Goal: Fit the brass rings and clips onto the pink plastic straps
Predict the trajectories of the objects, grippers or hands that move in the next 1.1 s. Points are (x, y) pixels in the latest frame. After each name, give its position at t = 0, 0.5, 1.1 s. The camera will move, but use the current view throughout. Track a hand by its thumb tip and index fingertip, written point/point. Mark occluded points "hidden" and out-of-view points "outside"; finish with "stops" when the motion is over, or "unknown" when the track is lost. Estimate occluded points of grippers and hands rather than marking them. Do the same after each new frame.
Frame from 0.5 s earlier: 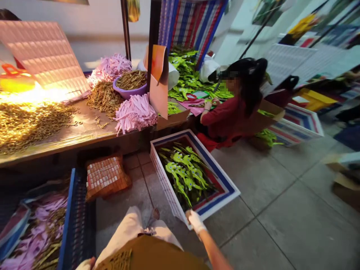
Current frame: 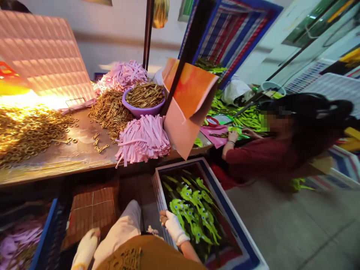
white crate with striped lining and green plastic parts: (202, 216) (193, 193) (193, 193)
right hand: (162, 214)/(161, 217) (158, 135)/(163, 132) (156, 136)/(164, 134)

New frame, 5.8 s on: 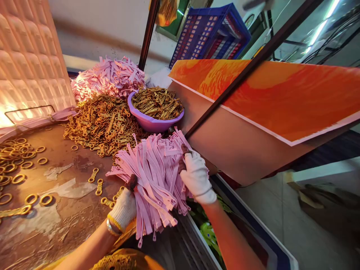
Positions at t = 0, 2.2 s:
bundle of pink plastic straps: (156, 175) (166, 170)
left hand: (136, 180)/(140, 177) (137, 210)/(137, 199)
right hand: (185, 164)/(183, 158) (146, 188)/(152, 167)

